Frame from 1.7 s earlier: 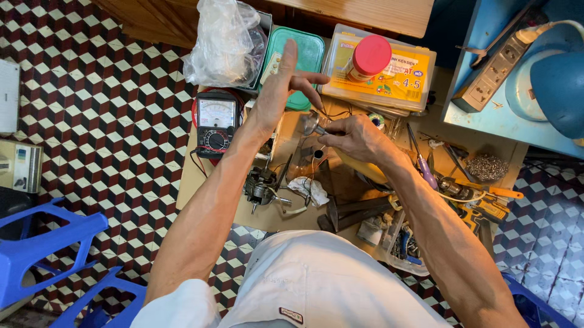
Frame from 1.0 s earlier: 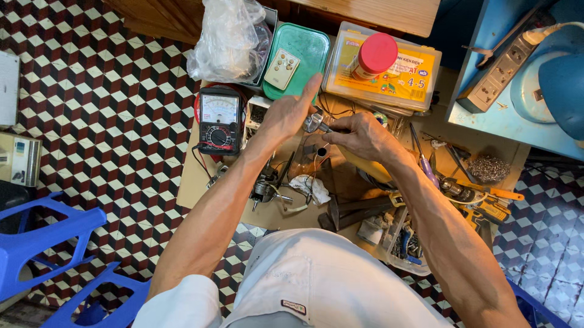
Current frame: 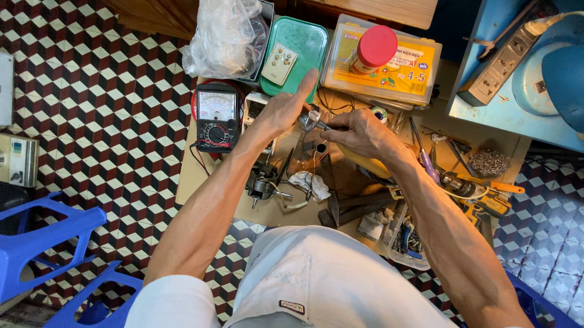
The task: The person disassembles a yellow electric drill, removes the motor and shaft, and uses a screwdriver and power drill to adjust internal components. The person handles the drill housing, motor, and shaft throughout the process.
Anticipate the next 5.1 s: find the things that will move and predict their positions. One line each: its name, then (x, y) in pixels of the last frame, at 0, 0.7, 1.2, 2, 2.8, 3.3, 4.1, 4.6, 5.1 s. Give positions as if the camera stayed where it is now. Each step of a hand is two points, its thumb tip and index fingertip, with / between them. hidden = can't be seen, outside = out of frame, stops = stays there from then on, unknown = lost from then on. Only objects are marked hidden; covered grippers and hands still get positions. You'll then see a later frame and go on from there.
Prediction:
round silver metal tool head: (310, 118) (307, 122) (309, 120) (310, 121) (304, 124) (303, 122) (298, 128) (283, 152) (285, 150)
left hand: (312, 69)/(309, 119) (318, 115)/(327, 99) (316, 99)/(316, 93) (316, 83)/(301, 121) (301, 67)/(306, 105) (311, 91)/(306, 115) (307, 124)/(299, 114) (249, 139)/(251, 130) (280, 165)/(280, 158)

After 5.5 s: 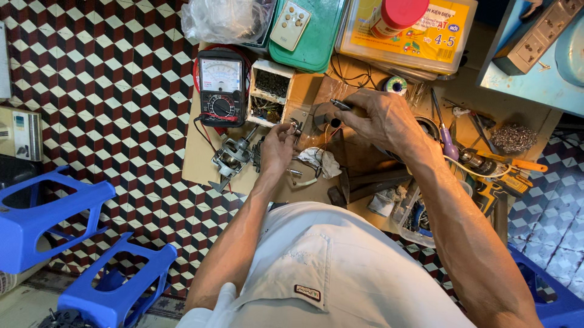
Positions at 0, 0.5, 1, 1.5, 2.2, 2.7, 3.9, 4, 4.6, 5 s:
yellow plastic tool housing: hidden (383, 131) (378, 132) (360, 130) (374, 113) (355, 107) (342, 112) (351, 112) (360, 108) (357, 107)
motor with long metal shaft: (341, 106) (341, 110) (417, 155) (400, 145) (406, 151) (409, 165) (452, 195) (453, 194) (458, 195) (473, 194)
left hand: (292, 137)/(290, 127) (316, 111)/(317, 102) (317, 105)/(327, 103) (345, 121)/(319, 101) (386, 96)/(325, 75) (352, 78)/(329, 66) (326, 82)/(342, 85) (334, 82)/(336, 78) (373, 115)/(359, 91) (366, 115)/(355, 94)
right hand: (338, 115)/(345, 109) (416, 123)/(434, 101) (448, 176)/(466, 159) (391, 162)/(402, 130) (399, 172)/(417, 142) (406, 188)/(422, 146) (447, 220)/(454, 184) (447, 218)/(455, 184) (448, 217)/(462, 187) (460, 214)/(475, 185)

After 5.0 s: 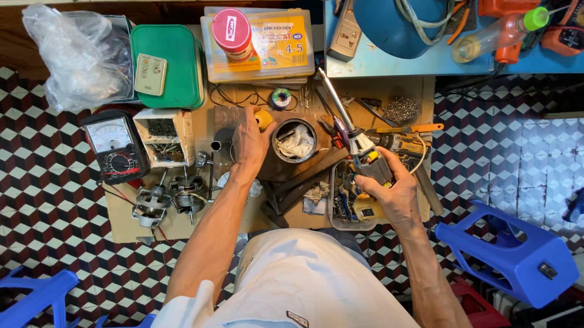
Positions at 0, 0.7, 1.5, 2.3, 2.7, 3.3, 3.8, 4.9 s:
motor with long metal shaft: (368, 159) (364, 147) (362, 147) (354, 148) (350, 153) (350, 154) (352, 155) (362, 159)
left hand: (275, 124)/(256, 110) (326, 123)/(328, 109) (334, 122)/(339, 111) (320, 116)/(326, 114) (318, 115)/(318, 120) (318, 114)/(319, 117) (313, 112)/(319, 112) (277, 84)/(277, 91)
right hand: (361, 180)/(371, 151) (364, 170)/(366, 134) (354, 170)/(363, 132) (347, 171)/(359, 134) (344, 175)/(356, 138) (345, 177)/(356, 144) (347, 180)/(355, 147) (358, 185)/(362, 151)

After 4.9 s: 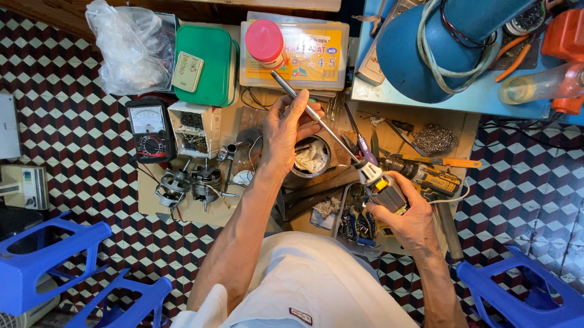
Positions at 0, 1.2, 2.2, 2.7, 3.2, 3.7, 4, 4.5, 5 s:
motor with long metal shaft: (380, 184) (380, 178) (378, 181) (374, 180) (375, 172) (374, 171) (369, 165) (364, 150) (366, 149)
left hand: (303, 95)/(303, 100) (338, 138)/(347, 135) (357, 160)/(361, 151) (348, 140)/(350, 138) (344, 128)/(342, 134) (343, 128)/(336, 135) (335, 124)/(331, 132) (326, 114)/(326, 124) (325, 114)/(333, 118)
right hand: (371, 208)/(383, 174) (376, 198)/(389, 165) (364, 201)/(377, 167) (367, 205)/(377, 168) (371, 194)/(375, 167) (368, 191)/(372, 166) (365, 184)/(367, 167) (365, 165)/(368, 160) (368, 162)/(369, 164)

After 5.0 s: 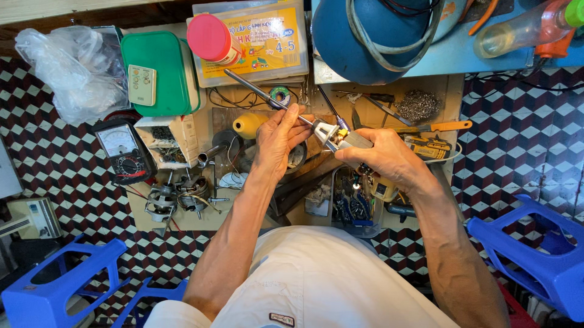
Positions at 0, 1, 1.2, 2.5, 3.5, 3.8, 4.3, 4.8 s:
motor with long metal shaft: (339, 138) (342, 144) (352, 148) (344, 152) (340, 153) (345, 156) (357, 169) (351, 165)
left hand: (292, 108)/(302, 109) (300, 106)/(301, 111) (326, 140)/(327, 127) (328, 154)/(324, 128) (310, 133)/(323, 130) (322, 133)/(334, 128) (255, 60)/(257, 58) (286, 97)/(297, 94)
right hand: (340, 154)/(345, 152) (340, 168)/(348, 133) (340, 167)/(351, 130) (339, 169)/(344, 136) (334, 178)/(340, 146) (336, 181)/(340, 146) (350, 189)/(358, 152) (343, 187)/(353, 153)

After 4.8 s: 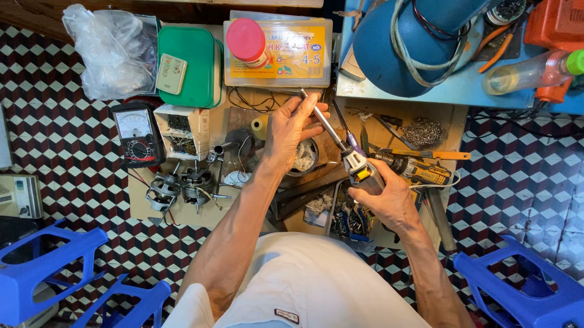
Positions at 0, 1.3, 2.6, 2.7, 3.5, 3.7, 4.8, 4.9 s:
motor with long metal shaft: (361, 171) (364, 179) (359, 181) (358, 182) (364, 182) (365, 184) (353, 163) (359, 155)
left hand: (311, 99)/(319, 100) (344, 138)/(343, 137) (315, 132)/(323, 132) (314, 130)/(323, 133) (310, 149)/(323, 145) (267, 141)/(264, 130) (329, 132)/(347, 130) (336, 126)/(352, 122)
right hand: (351, 192)/(363, 162) (351, 198)/(358, 165) (352, 201)/(362, 168) (351, 202)/(362, 169) (350, 200)/(361, 170) (352, 202)/(362, 173) (340, 186)/(362, 155) (349, 178)/(360, 145)

